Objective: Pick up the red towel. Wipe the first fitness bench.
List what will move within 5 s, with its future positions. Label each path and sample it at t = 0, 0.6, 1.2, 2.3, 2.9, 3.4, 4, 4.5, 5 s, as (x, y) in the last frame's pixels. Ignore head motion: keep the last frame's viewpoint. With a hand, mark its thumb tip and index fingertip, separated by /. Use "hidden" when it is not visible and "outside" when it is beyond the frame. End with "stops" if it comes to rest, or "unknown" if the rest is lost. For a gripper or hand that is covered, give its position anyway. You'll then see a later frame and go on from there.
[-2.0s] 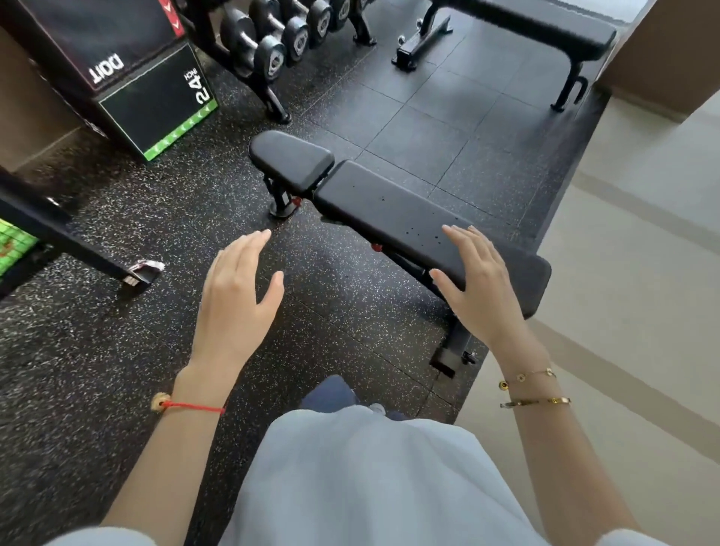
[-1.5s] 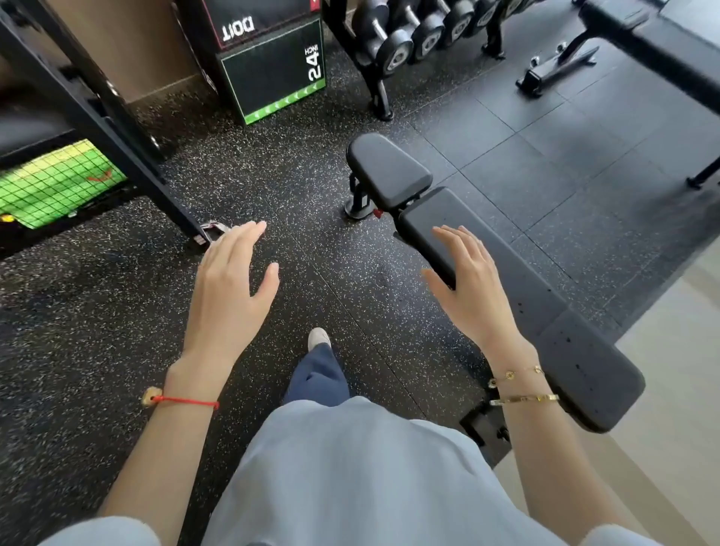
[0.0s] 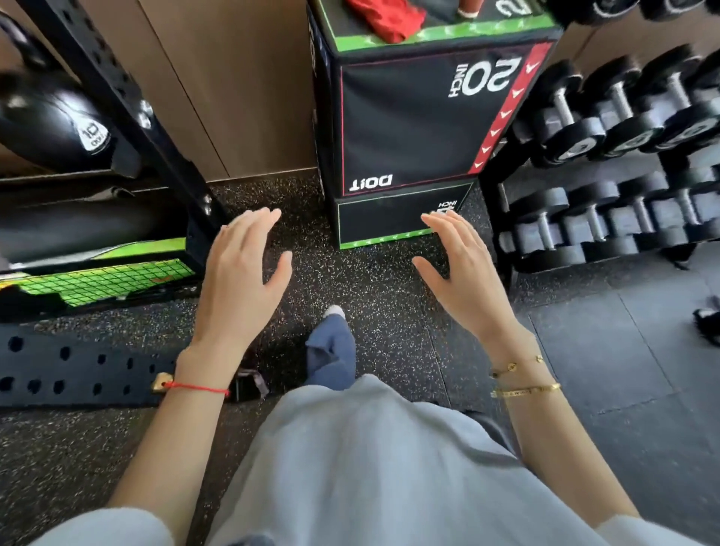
red towel: (388, 16) (388, 16) (388, 16) (390, 10) (422, 21) (417, 74) (393, 193) (346, 361) (391, 447)
left hand: (283, 252)/(274, 212) (305, 60)/(301, 32) (349, 19)/outside (351, 33)/(346, 23) (372, 25)/(376, 13) (378, 37)/(394, 29) (391, 126)/(411, 127) (360, 246)/(383, 249) (414, 328)/(439, 334)
right hand: (418, 257)/(428, 218) (395, 85)/(403, 59) (413, 9)/outside (400, 1)/outside (432, 11)/(436, 5) (426, 67)/(436, 64) (405, 192)/(417, 191) (357, 367)/(366, 375) (404, 459)/(419, 474)

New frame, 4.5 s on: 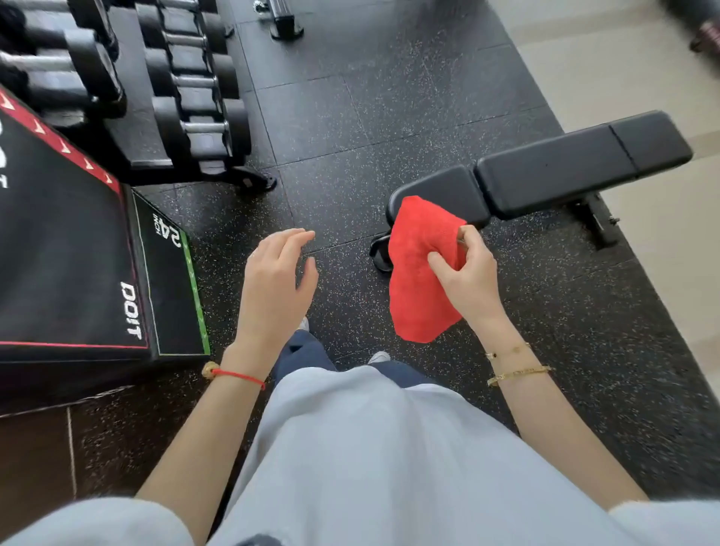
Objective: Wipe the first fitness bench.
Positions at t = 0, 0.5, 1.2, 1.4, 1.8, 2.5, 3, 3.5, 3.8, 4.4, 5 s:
red towel: (424, 268) (474, 232) (508, 162) (509, 160) (473, 179) (452, 199) (462, 206) (461, 207) (463, 201) (443, 209) (431, 223)
left hand: (307, 260)/(309, 237) (386, 210)/(389, 189) (450, 145)/(449, 130) (453, 154)/(451, 142) (429, 186)/(428, 175) (411, 212)/(409, 203) (410, 213)/(408, 205) (409, 213)/(408, 205) (409, 213)/(409, 205) (408, 214)/(407, 205) (390, 222)/(391, 219)
right hand: (431, 255)/(441, 244) (482, 221)/(491, 210) (511, 159)/(515, 148) (510, 158)/(513, 148) (473, 176)/(475, 164) (443, 195)/(440, 178) (447, 199)/(443, 184) (448, 201)/(444, 186) (450, 195)/(447, 179) (424, 204)/(417, 190) (414, 223)/(404, 212)

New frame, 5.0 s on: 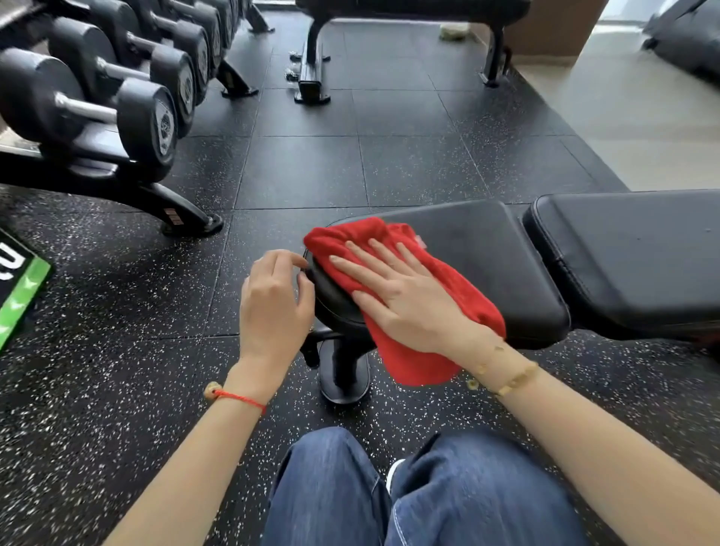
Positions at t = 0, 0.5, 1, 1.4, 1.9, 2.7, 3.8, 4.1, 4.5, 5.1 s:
red towel: (405, 298) (457, 300) (440, 279) (495, 242) (497, 249) (430, 257) (488, 281) (509, 278) (505, 298) (509, 274)
left hand: (299, 279)/(303, 271) (355, 251)/(356, 236) (354, 257)/(358, 238) (351, 255)/(357, 237) (353, 256)/(357, 237) (328, 258)/(329, 231) (386, 256)/(387, 232) (411, 263)/(410, 244) stops
right hand: (357, 292)/(336, 257) (416, 288)/(401, 251) (396, 263)/(384, 228) (468, 220)/(467, 191) (468, 227)/(465, 197) (381, 238)/(371, 205) (449, 258)/(441, 223) (471, 250)/(466, 218) (468, 283)/(454, 245) (479, 256)/(466, 227)

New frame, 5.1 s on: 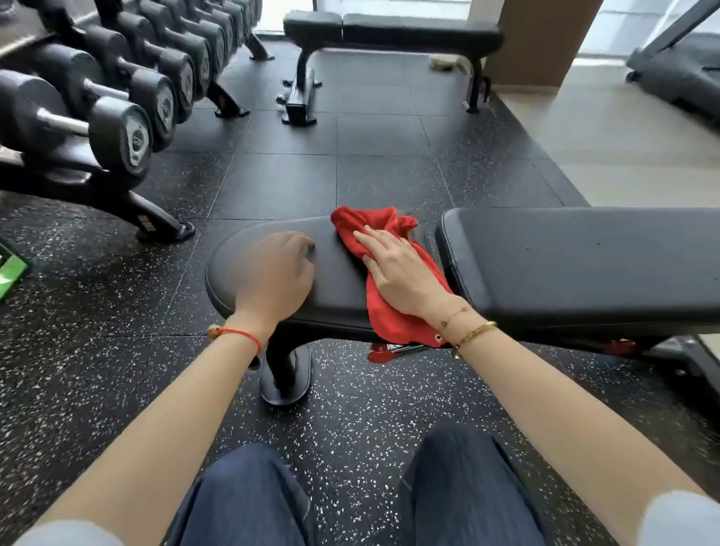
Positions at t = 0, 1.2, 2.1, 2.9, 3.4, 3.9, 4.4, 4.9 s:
red towel: (396, 274) (516, 280) (510, 255) (524, 291) (519, 278) (522, 249) (550, 244) (584, 270)
left hand: (303, 263)/(309, 247) (417, 260)/(417, 239) (421, 261)/(415, 238) (420, 260)/(415, 236) (421, 261)/(415, 237) (421, 262)/(415, 239) (423, 260)/(417, 239) (488, 271)/(486, 251)
right hand: (366, 256)/(358, 229) (483, 270)/(468, 237) (482, 236)/(480, 207) (496, 277)/(481, 246) (490, 265)/(476, 233) (494, 234)/(485, 206) (523, 227)/(518, 200) (553, 252)/(543, 222)

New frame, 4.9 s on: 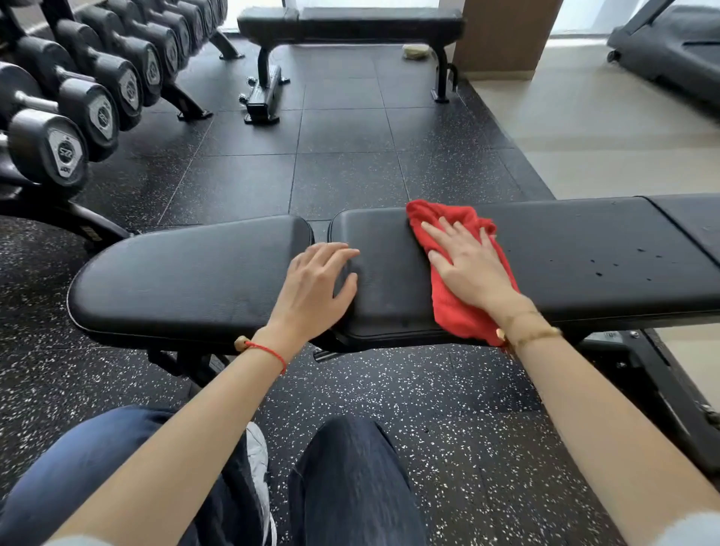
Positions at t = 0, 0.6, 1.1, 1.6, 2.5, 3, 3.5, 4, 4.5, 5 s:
red towel: (464, 270) (479, 276) (452, 295) (447, 289) (512, 241) (543, 250) (529, 280) (522, 269) (558, 236) (601, 257)
left hand: (350, 276)/(353, 255) (355, 282)/(357, 258) (356, 283)/(357, 258) (358, 280)/(358, 256) (404, 270)/(398, 256) (403, 270)/(398, 255) (402, 269)/(401, 253) (450, 262)/(443, 248) (473, 269)/(466, 252) (472, 268)/(465, 249)
right hand: (432, 252)/(425, 222) (449, 258)/(440, 228) (427, 275)/(416, 242) (420, 273)/(411, 239) (483, 227)/(473, 201) (515, 238)/(501, 211) (498, 272)/(478, 242) (491, 259)/(475, 229) (530, 220)/(522, 195) (572, 241)/(560, 213)

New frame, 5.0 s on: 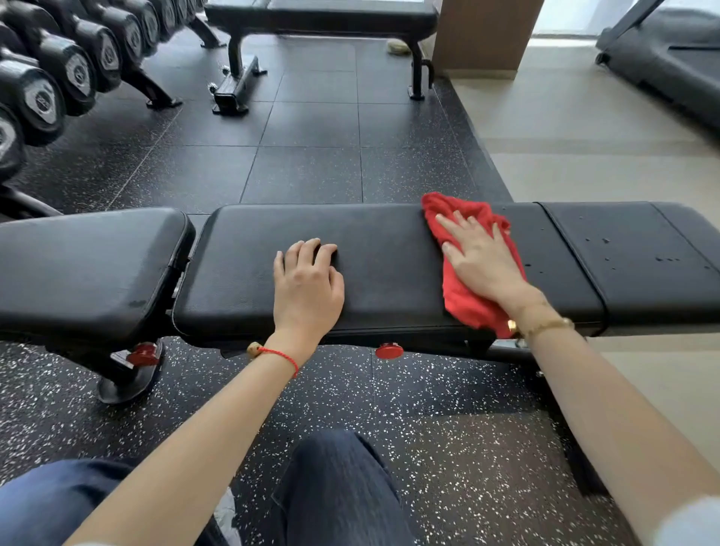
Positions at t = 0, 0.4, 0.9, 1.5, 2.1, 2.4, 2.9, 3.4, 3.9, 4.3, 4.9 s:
red towel: (475, 262) (425, 284) (401, 265) (434, 256) (496, 272) (530, 296) (469, 265) (499, 251) (528, 253) (515, 300) (447, 290)
left hand: (328, 269)/(329, 249) (328, 270)/(329, 250) (328, 272)/(330, 252) (330, 271)/(331, 253) (353, 259)/(352, 240) (394, 264)/(391, 240) (394, 266)/(389, 245) (394, 266)/(389, 245) (394, 268)/(389, 244) (393, 267)/(389, 241) (367, 260)/(367, 239)
right hand: (446, 244)/(440, 215) (394, 271)/(381, 238) (370, 253)/(359, 221) (403, 242)/(396, 213) (467, 252)/(465, 221) (505, 276)/(501, 243) (440, 249)/(432, 219) (471, 233)/(467, 205) (500, 233)/(498, 207) (488, 285)/(477, 250) (416, 276)/(402, 243)

